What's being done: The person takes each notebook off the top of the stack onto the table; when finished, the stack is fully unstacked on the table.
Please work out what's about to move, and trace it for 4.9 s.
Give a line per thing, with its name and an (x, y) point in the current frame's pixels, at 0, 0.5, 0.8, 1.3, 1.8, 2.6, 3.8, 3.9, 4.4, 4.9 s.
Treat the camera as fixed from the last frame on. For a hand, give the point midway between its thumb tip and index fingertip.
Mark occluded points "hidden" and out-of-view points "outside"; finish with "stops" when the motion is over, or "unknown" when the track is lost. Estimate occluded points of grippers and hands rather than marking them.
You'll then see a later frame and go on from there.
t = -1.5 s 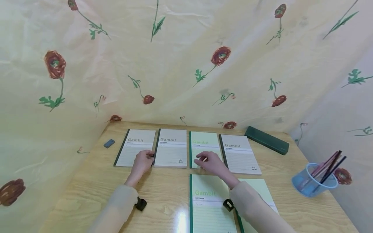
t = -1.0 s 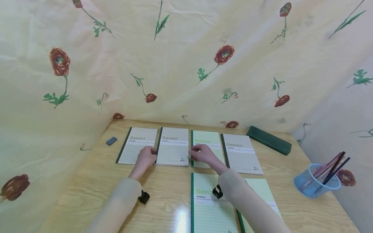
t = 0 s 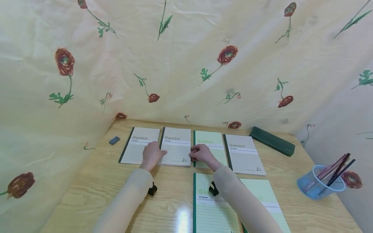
gray Gambit notebook with black spine: (175, 146) (174, 145) (171, 145) (154, 153) (134, 176) (125, 196) stops
left hand: (170, 153) (167, 149) (164, 148) (144, 157) (122, 180) (113, 202) (108, 208) (108, 207) (114, 192) (147, 167)

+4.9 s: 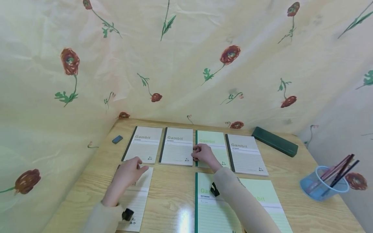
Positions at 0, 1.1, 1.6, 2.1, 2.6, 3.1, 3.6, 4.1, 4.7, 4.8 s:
gray Gambit notebook with black spine: (177, 146) (177, 146) (177, 146) (177, 147) (179, 148) (179, 159) (176, 185) (173, 198) stops
left hand: (150, 166) (168, 150) stops
right hand: (198, 151) (195, 153) (192, 154) (192, 152) (200, 153) (201, 164) (198, 192) (196, 205) (194, 207) (194, 208)

